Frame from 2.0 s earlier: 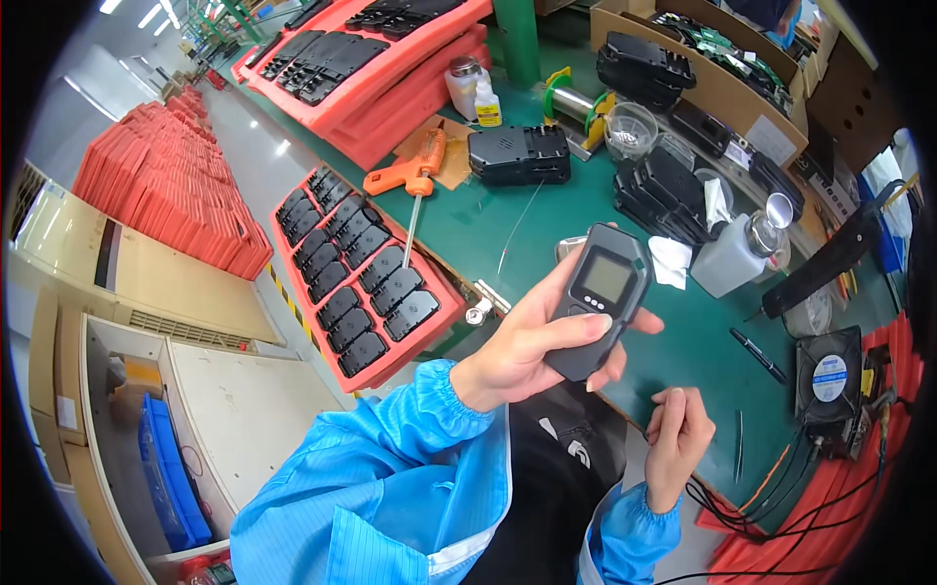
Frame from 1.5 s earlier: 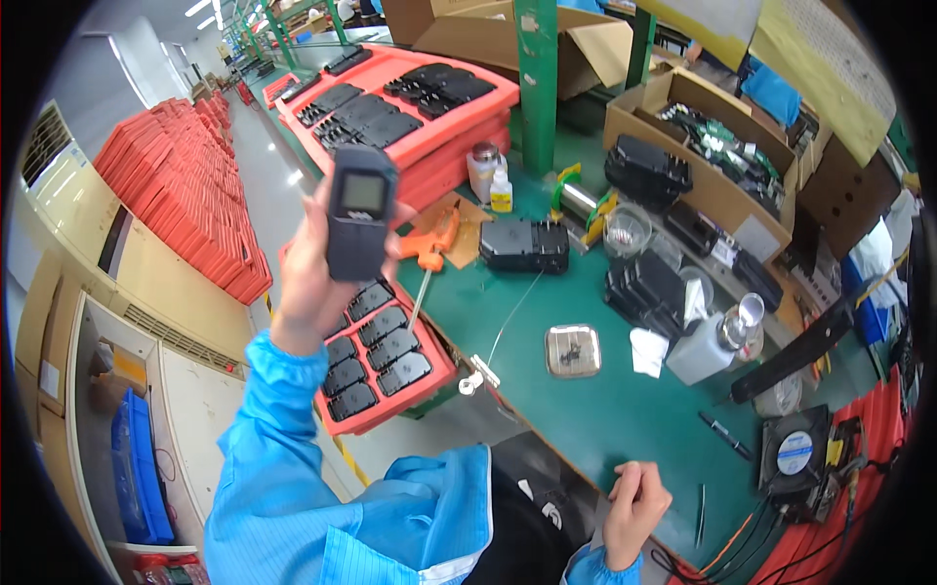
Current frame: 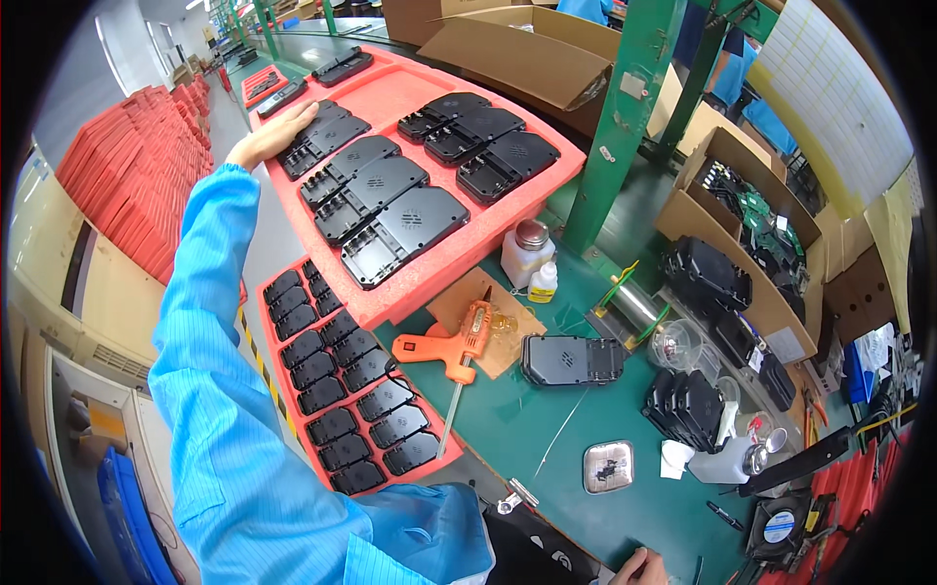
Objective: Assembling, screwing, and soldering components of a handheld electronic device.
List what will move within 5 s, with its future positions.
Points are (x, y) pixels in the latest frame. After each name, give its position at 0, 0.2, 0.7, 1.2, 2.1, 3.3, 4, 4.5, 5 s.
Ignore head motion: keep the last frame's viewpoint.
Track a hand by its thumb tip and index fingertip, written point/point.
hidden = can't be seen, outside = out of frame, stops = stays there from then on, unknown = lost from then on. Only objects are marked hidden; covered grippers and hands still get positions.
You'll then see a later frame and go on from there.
black handheld device with white sticker: (281, 97) (281, 97) (290, 102) (264, 103) (678, 525) (657, 553) stops
black electric screwdriver: (801, 462) (801, 462) (801, 462) (801, 462) (801, 462) (801, 462) (779, 574) (762, 579) (756, 581)
left hand: (317, 114)/(318, 105) (314, 112)/(313, 105) (266, 115)/(257, 98) (262, 114)/(241, 112) (637, 536)/(644, 493) (630, 564)/(672, 538) stops
right hand: (642, 548)/(643, 547) (643, 546)/(644, 545) (638, 545)/(642, 546) (636, 549)/(634, 554) (659, 553)/(650, 540) (734, 544)/(752, 531) unknown

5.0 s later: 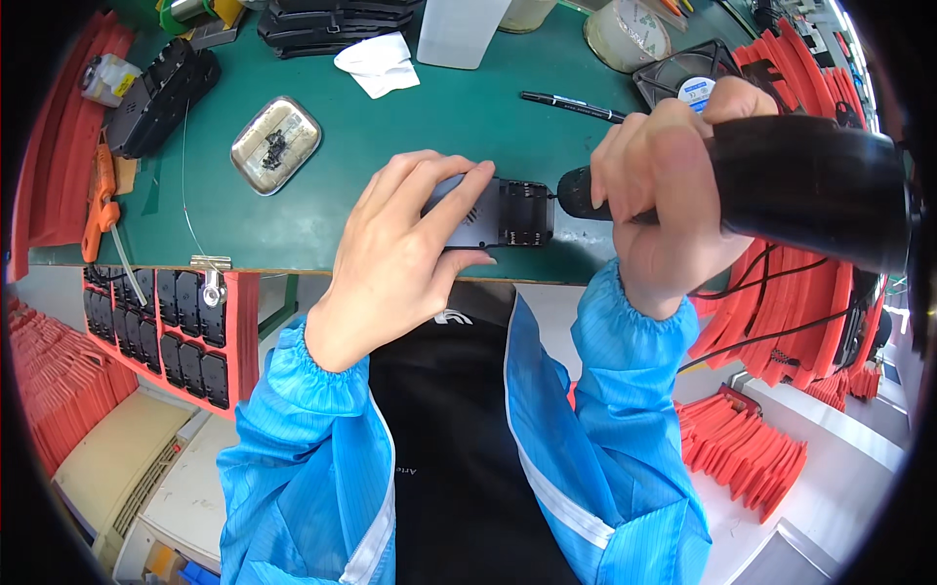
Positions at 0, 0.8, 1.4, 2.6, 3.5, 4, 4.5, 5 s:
black electric screwdriver: (739, 183) (737, 249) (749, 273) (735, 273) (727, 252) (730, 276) (689, 143) (662, 114)
left hand: (468, 258)/(486, 168) (485, 222)/(481, 196) (428, 242)/(430, 156) (464, 259)/(478, 173) unknown
right hand: (661, 119)/(704, 107) (841, 282)/(842, 132) (772, 267)/(786, 157) (764, 258)/(772, 144) (733, 218)/(746, 156) (807, 291)/(821, 136) (767, 178)/(752, 28) (587, 55)/outside

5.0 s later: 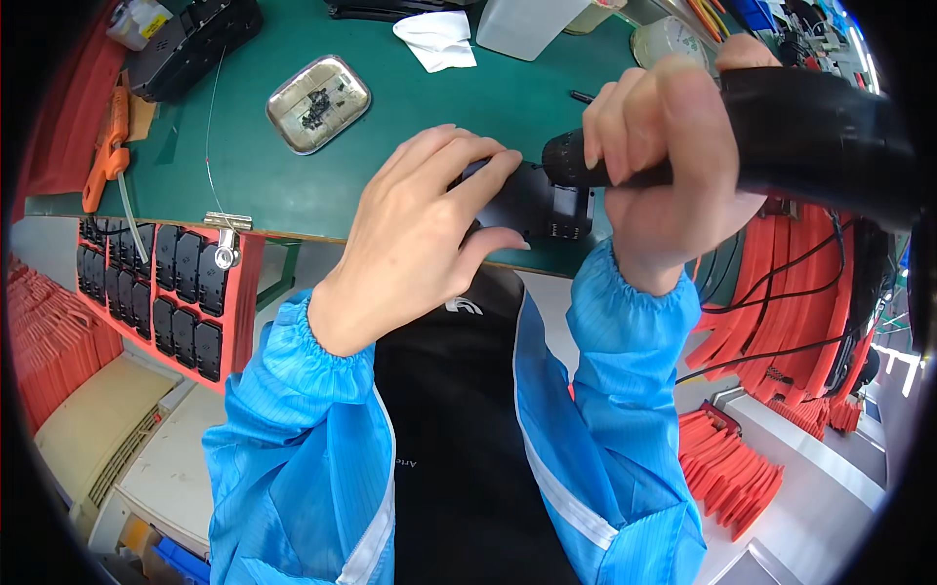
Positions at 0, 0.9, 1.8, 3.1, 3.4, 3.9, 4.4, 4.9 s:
black handheld device with white sticker: (524, 199) (519, 196) (524, 196) (519, 195) (519, 195) (517, 196) (519, 199) (502, 198)
black electric screwdriver: (739, 139) (751, 213) (740, 256) (736, 251) (712, 123) (693, 102) (704, 102) (725, 177)
left hand: (501, 234)/(508, 160) (437, 153)/(435, 137) (488, 236)/(512, 155) (474, 209)/(477, 184) (407, 177)/(408, 137) (482, 241)/(497, 187) (483, 241)/(499, 187) (456, 193)/(443, 170)
right hand: (698, 77)/(712, 30) (842, 240)/(848, 106) (732, 259)/(760, 120) (765, 161)/(753, 59) (746, 86)/outside (632, 37)/outside (577, 2)/outside (816, 135)/(786, 4)

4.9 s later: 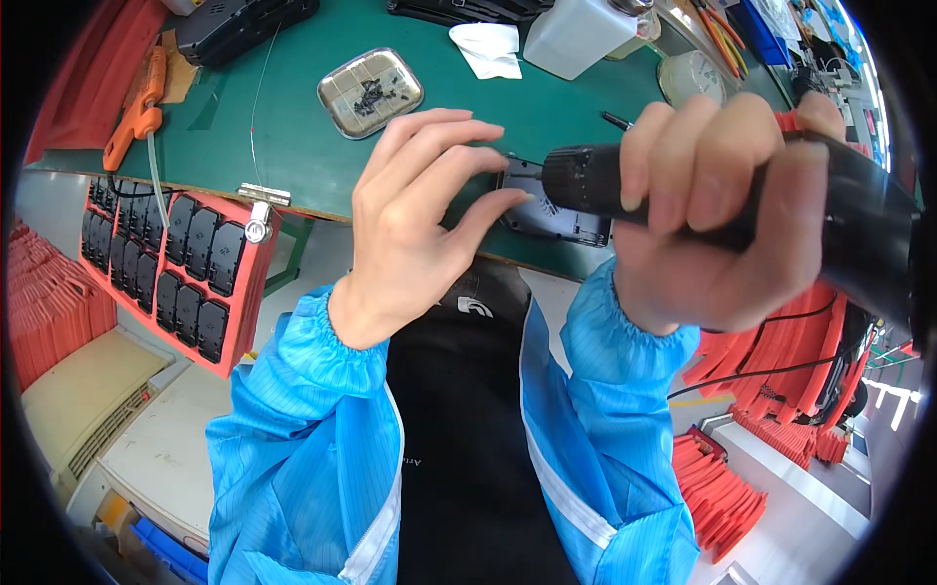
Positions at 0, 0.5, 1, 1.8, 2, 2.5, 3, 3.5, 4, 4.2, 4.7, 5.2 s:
black handheld device with white sticker: (553, 205) (553, 205) (552, 193) (548, 190) (549, 189) (552, 202) (552, 202) (547, 202) (539, 203) (525, 196) (514, 158) (532, 157)
black electric screwdriver: (739, 199) (742, 248) (722, 240) (719, 253) (715, 254) (745, 253) (751, 74) (712, 92) stops
left hand: (495, 195)/(489, 171) (440, 158)/(447, 85) (515, 237)/(549, 172) (515, 234)/(550, 171) (513, 235)/(548, 171) (486, 199)/(480, 182) (507, 239)/(545, 163) (499, 234)/(552, 149) (496, 234)/(548, 137) (513, 226)/(534, 94) (543, 173)/(495, 101) (580, 223)/(515, 114)
right hand: (814, 168)/(803, 68) (784, 237)/(793, 106) (718, 223)/(739, 88) (605, 210)/(689, 147) (652, 218)/(710, 140) (802, 252)/(817, 161) (795, 81)/(801, 86) (885, 292)/(869, 228) (844, 372)/(834, 318) (801, 364)/(780, 296) (526, 256)/(555, 222) (555, 250)/(565, 223)

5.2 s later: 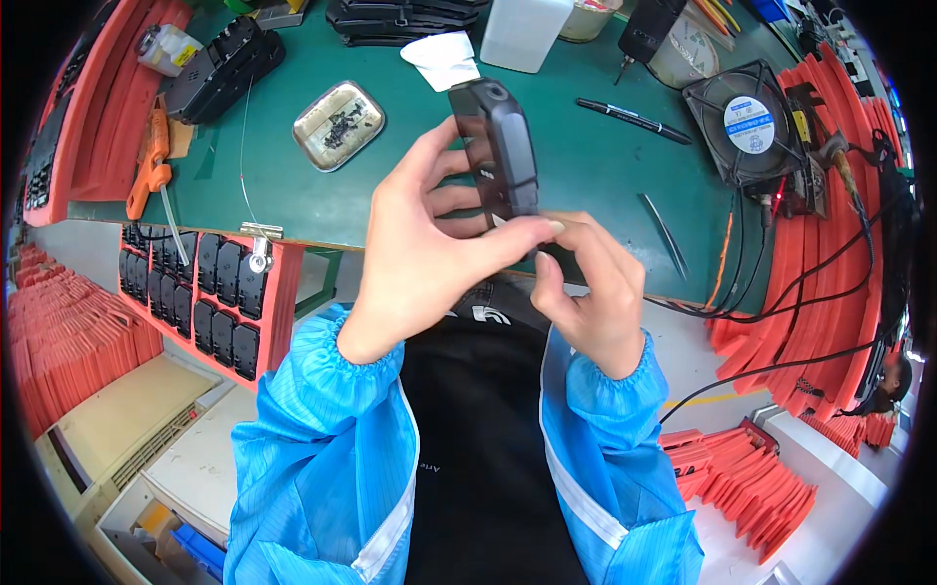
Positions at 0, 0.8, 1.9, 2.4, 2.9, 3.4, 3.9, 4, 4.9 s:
black handheld device with white sticker: (501, 161) (507, 165) (513, 209) (524, 208) stops
metal tweezers: (666, 234) (666, 234) hidden hidden (660, 224) (467, 240) (378, 209) (378, 212) (411, 205)
soldering iron: (848, 175) (848, 175) (848, 175) (848, 175) (848, 175) (848, 175) (847, 181) (848, 182) (587, 288)
left hand: (549, 223)/(478, 120) (535, 239)/(481, 115) (474, 250)/(458, 168) (484, 255)/(470, 171) (473, 249)/(458, 185) (457, 239)/(476, 224) (394, 216)/(398, 208) (392, 218)/(394, 210) (449, 214)/(451, 199)
right hand: (540, 253)/(541, 225) (537, 256)/(551, 231) (584, 215)/(593, 193) (603, 184)/(613, 163) (671, 252)/(684, 248) (719, 250)/(718, 215) (876, 217)/(852, 177) (880, 238)/(855, 190) (589, 355)/(611, 295)

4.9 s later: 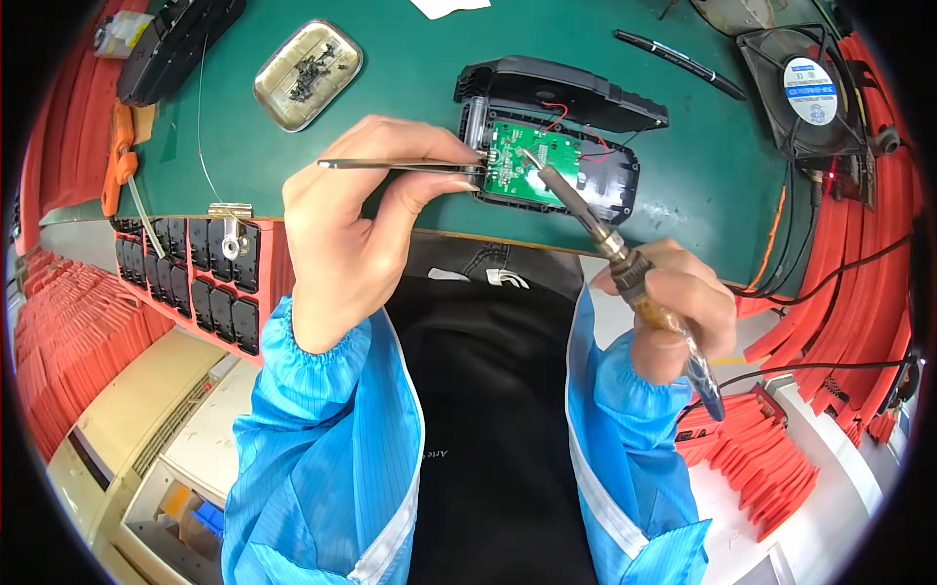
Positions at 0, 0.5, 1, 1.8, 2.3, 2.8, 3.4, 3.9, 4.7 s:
metal tweezers: (398, 165) (393, 182) (395, 182) (389, 158) (391, 165) (391, 154) (381, 148) (386, 156) (395, 148)
soldering iron: (632, 278) (602, 269) (597, 270) (610, 272) (607, 271) (606, 273) (606, 272) hidden hidden
left hand: (450, 172)/(452, 154) (443, 174)/(448, 156) (446, 174)/(451, 160) (445, 164)/(446, 149) (448, 167)/(447, 148) (445, 163)/(445, 148) (437, 163)/(435, 137) (442, 167)/(439, 141) (446, 160)/(443, 138)
right hand: (629, 364)/(658, 283) (566, 311)/(626, 259) (558, 303)/(620, 261) (607, 307)/(648, 265) stops

